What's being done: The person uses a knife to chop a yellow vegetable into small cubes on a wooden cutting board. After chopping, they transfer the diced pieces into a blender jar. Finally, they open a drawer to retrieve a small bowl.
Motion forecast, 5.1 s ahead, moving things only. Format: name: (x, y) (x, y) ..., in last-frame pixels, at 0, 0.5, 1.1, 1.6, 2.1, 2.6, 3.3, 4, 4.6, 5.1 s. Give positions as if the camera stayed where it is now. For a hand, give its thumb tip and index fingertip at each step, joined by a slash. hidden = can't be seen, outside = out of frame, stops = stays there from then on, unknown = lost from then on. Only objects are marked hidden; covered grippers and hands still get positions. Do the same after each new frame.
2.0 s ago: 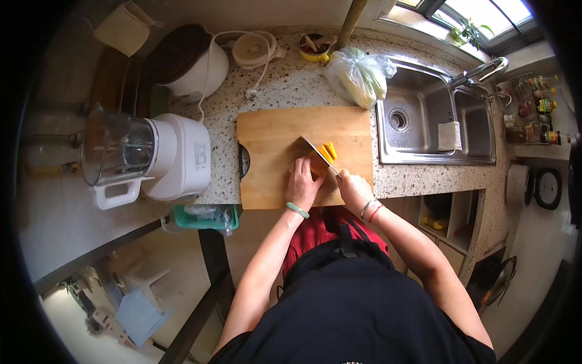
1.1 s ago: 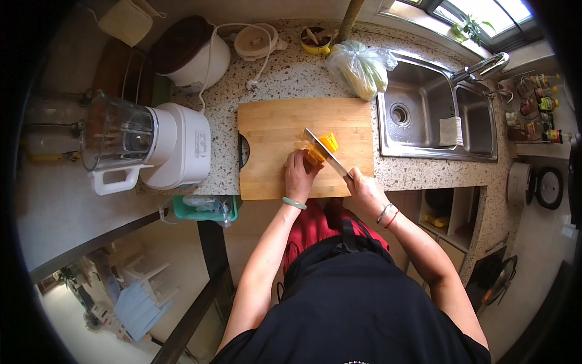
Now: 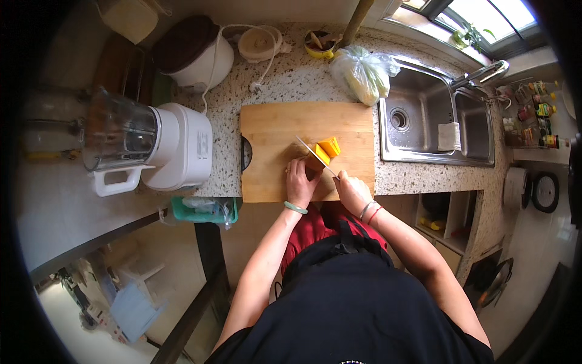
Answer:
steel cleaver: (319, 159) (318, 155) (315, 146) (321, 160) (318, 162) (314, 157) (319, 158) (317, 165) (313, 169) (313, 163)
left hand: (318, 171)/(308, 160) (317, 168)/(308, 157) (317, 168)/(305, 155) (311, 163)/(304, 160) (309, 165)/(305, 165) (308, 167)/(306, 165) (311, 173)/(304, 167) (303, 168)/(299, 168) (306, 172)/(304, 172) (306, 173)/(302, 166)
right hand: (335, 181)/(343, 181) (332, 175)/(339, 177) (328, 161)/(336, 165) (340, 182)/(346, 182) (338, 184)/(346, 186) (331, 176)/(338, 178) (337, 179)/(340, 180) (336, 184)/(341, 184) (335, 189)/(340, 190) (333, 184)/(335, 182)

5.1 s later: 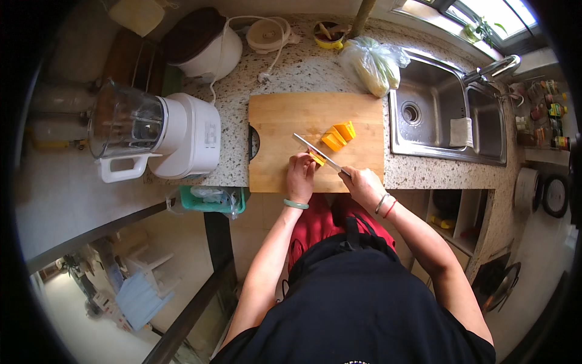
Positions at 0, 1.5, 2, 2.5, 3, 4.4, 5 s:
steel cleaver: (320, 154) (319, 162) (320, 174) (315, 175) (320, 160) (330, 174) (355, 165)
left hand: (313, 164)/(309, 157) (306, 172)/(300, 167) (303, 169)/(298, 170) (303, 172)/(299, 172) (302, 177)/(301, 161) (321, 155)/(326, 149) (308, 172)/(320, 148)
right hand: (340, 176)/(342, 174) (338, 184)/(343, 186) (339, 192)/(345, 194) (334, 191)/(340, 193) (340, 183)/(345, 188) (359, 186)/(355, 172) (366, 194)/(365, 189)

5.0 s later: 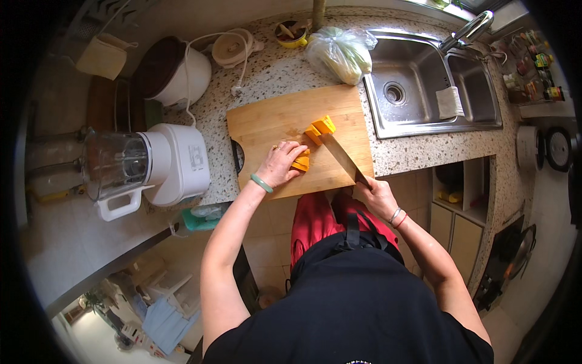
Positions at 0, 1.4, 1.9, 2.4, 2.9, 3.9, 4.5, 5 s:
steel cleaver: (342, 157) (318, 159) (319, 164) (311, 158) (316, 161) (308, 158) (313, 162) (308, 159)
left hand: (298, 173)/(304, 147) (306, 166)/(293, 154) stops
right hand: (359, 184)/(357, 180) (341, 180)/(344, 179) (339, 182)/(346, 184) (332, 176)/(337, 177) (336, 180)/(344, 182) (330, 176)/(337, 178) (333, 180)/(342, 184) (328, 178)/(335, 179)

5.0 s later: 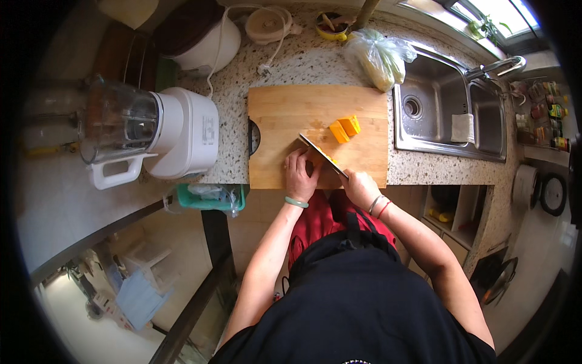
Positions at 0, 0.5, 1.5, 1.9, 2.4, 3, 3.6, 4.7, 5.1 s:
steel cleaver: (323, 156) (327, 157) (333, 168) (325, 162) (329, 162) (327, 161) (324, 157) stops
orange pumpkin chunk: (314, 158) (314, 156) (311, 161) (312, 161) (316, 157) (315, 158) (314, 157) (320, 155) (326, 155)
right hand: (340, 178)/(346, 180) (345, 180)/(352, 185) (349, 188)/(356, 191) (344, 182)/(349, 185) (348, 182)/(354, 185) (345, 183)/(353, 189) (344, 177)/(350, 182) (339, 185)/(347, 192) (337, 182)/(342, 184)

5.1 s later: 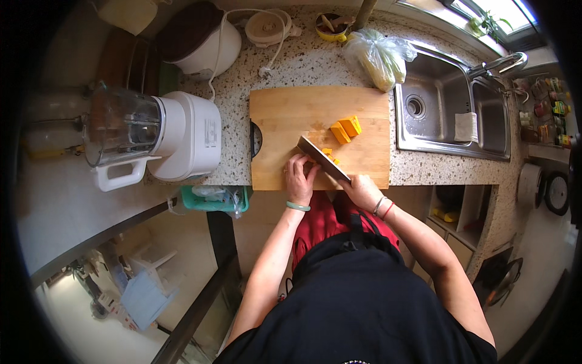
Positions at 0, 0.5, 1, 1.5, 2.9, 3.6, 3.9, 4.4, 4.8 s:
steel cleaver: (324, 160) (331, 166) (345, 169) (351, 174) (322, 169) (333, 164) (332, 168) (330, 166) (327, 160)
thick orange pumpkin slice: (340, 134) (340, 134) (340, 134) (340, 134) (274, 143) (313, 159) (311, 161) stops
left hand: (317, 165)/(307, 156) (296, 154)/(292, 148) (343, 167)/(343, 160) (337, 161)/(336, 156) (286, 146)/(270, 131) (310, 161)/(306, 159) (311, 160)/(306, 160) stops
right hand: (340, 182)/(345, 185) (361, 186)/(362, 171) (359, 182)/(359, 173) (366, 190)/(365, 176) (342, 192)/(343, 190) (352, 188)/(355, 188) (352, 190)/(355, 190) (347, 186)/(351, 190) (345, 181)/(351, 187)

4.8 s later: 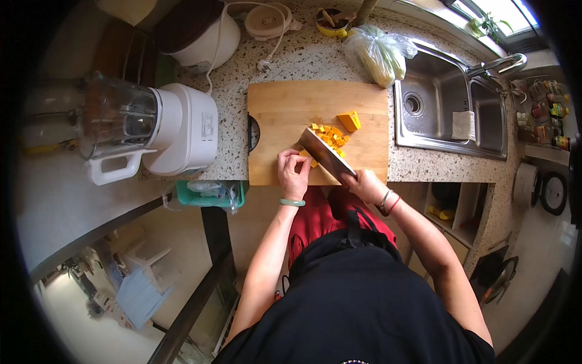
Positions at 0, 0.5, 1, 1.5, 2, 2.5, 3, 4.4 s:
steel cleaver: (326, 155) (322, 163) (323, 174) (318, 170) (309, 160) (325, 156) (324, 165) (324, 160)
left hand: (308, 159)/(303, 160) (300, 164)/(298, 163) (300, 165)/(299, 165) (301, 167)/(299, 168) (298, 164)/(296, 165) (308, 162)/(304, 159) (305, 161)/(303, 160) (294, 151)/(293, 144)
right hand: (343, 177)/(349, 183) (342, 186)/(345, 185) (341, 192)/(348, 194) (335, 188)/(345, 193) (327, 178)/(335, 183) (343, 177)/(349, 179) (342, 186)/(349, 187) (339, 183)/(342, 194)

